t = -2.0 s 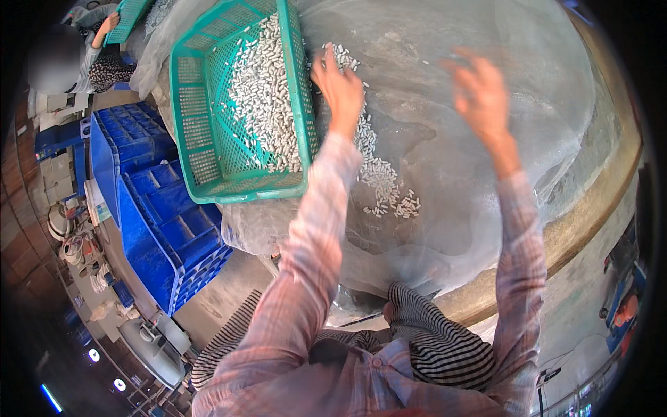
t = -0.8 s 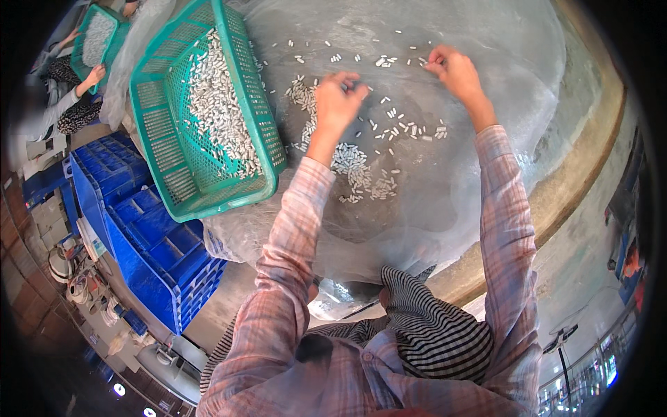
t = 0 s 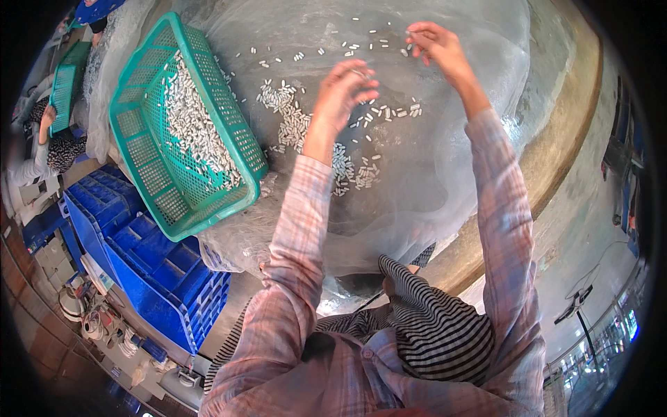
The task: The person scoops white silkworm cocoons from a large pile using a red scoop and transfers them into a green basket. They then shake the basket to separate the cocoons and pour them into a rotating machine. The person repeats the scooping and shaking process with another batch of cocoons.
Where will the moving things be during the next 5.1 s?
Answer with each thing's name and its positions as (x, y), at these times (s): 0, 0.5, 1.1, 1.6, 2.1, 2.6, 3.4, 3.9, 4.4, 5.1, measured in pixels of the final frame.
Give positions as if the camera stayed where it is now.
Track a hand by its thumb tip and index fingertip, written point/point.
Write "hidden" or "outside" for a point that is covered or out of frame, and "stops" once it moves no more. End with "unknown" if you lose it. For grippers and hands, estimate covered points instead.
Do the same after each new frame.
green plastic basket: (185, 131) (185, 131) (185, 131) (185, 131) (185, 131) (185, 131) (188, 144) (481, 145) (494, 186) (496, 179)
white mesh net: (370, 130) (370, 130) (370, 130) (370, 130) (370, 130) (370, 130) (370, 130) (370, 130) (284, 114) (290, 147)
large batch of white cocoons: (198, 125) (198, 125) (198, 125) (198, 125) (198, 125) (198, 125) (202, 123) (503, 163) (504, 208) (508, 194)
left hand: (364, 71)/(365, 69) (375, 61)/(378, 58) (350, 36)/(346, 31) (397, 43)/(391, 38) (303, 106)/(324, 112) (156, 191)/(127, 172) (155, 215)/(146, 190) (179, 106)/(156, 104) (165, 111)/(156, 96) (246, 226)/(205, 215)
right hand: (410, 38)/(405, 31) (412, 108)/(418, 100) (409, 99)/(409, 92) (387, 120)/(388, 110) (355, 138)/(348, 130) (350, 149)/(349, 145) (273, 117)/(274, 104) (530, 291)/(545, 259) (514, 311)/(517, 287) (525, 296)/(528, 266)

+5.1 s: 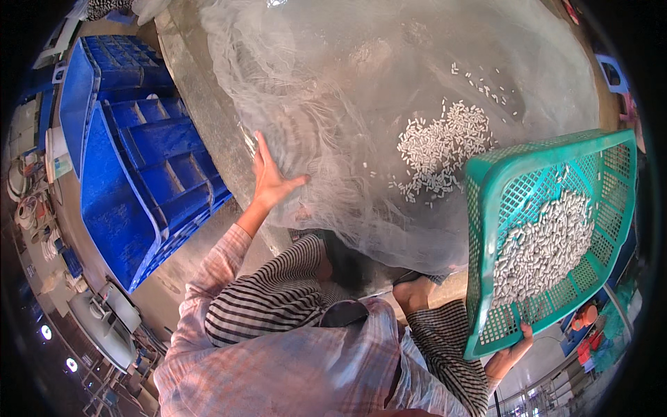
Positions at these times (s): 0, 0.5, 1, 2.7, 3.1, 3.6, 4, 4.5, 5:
green plastic basket: (547, 235) (515, 187) (452, 129) (492, 146) (534, 164) (529, 171) (531, 172) (524, 160) (521, 167)
white mesh net: (396, 120) (368, 115) (543, 115) stops
large batch of white cocoons: (542, 248) (538, 208) (459, 111) (464, 121) (509, 143) (489, 139) (484, 150) (487, 133) (488, 140)
left hand: (296, 166)/(250, 130) (233, 216)/(209, 171) (330, 146)/(346, 114) (456, 186)/(476, 177) (521, 151)/(532, 120) (504, 87)/(492, 67) (463, 161)/(479, 133) (462, 197)/(486, 173) (521, 198)/(530, 182)
right hand: (522, 325)/(523, 307) (535, 288)/(541, 269) (530, 136)/(539, 117) (541, 203)/(561, 185) (581, 206)/(602, 181) (580, 207)/(599, 184) (588, 201)/(598, 186) (590, 186)/(599, 169) (579, 198)/(590, 184)

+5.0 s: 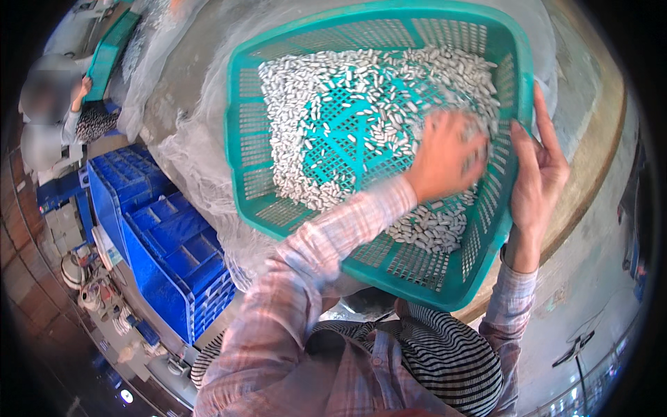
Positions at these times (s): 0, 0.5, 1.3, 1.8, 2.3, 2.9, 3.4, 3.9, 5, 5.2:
green plastic basket: (380, 146) (376, 149) (382, 137) (382, 148) (380, 145) (381, 151) (367, 123) (332, 140) (263, 159) (258, 157)
large batch of white cocoons: (375, 130) (370, 143) (339, 134) (333, 136) (331, 145) (336, 147) (336, 130) (302, 142) (325, 141) (342, 146)
left hand: (467, 163)/(469, 139) (365, 78)/(334, 52) (435, 189)/(445, 148) (443, 129)/(434, 84) (336, 71)/(321, 63) (379, 94)/(350, 60) (287, 188)/(300, 158) (240, 197)/(222, 141) (202, 210)/(188, 158) (200, 210)/(186, 156)
right hand: (514, 124)/(531, 91) (509, 133)/(527, 98) (516, 78)/(521, 52) (523, 105)/(533, 74) (519, 104)/(529, 75) (520, 113)/(531, 85) (492, 88)/(505, 51) (443, 108)/(456, 77) (284, 198)/(262, 171) (363, 151)/(359, 116)

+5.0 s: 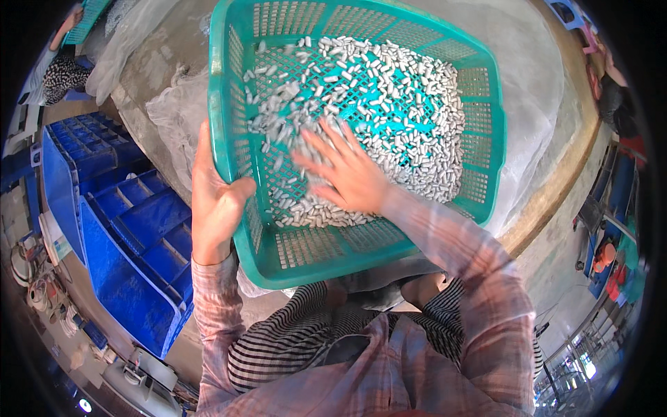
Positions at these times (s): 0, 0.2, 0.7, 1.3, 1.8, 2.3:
green plastic basket: (354, 133) (353, 130) (349, 121) (348, 118) (350, 121) (360, 119)
large batch of white cocoons: (386, 130) (384, 138) (376, 124) (372, 126) (382, 123) (405, 121)
left hand: (247, 185)/(231, 111) (247, 185)/(232, 107) (244, 180)/(226, 99) (242, 181)/(219, 100) (244, 174)/(222, 103) (246, 167)/(228, 91)
right hand: (322, 184)/(304, 149) (405, 147)/(408, 114) (352, 206)/(331, 179) (337, 200)/(317, 169) (289, 173)/(272, 141) (282, 102)/(293, 58)

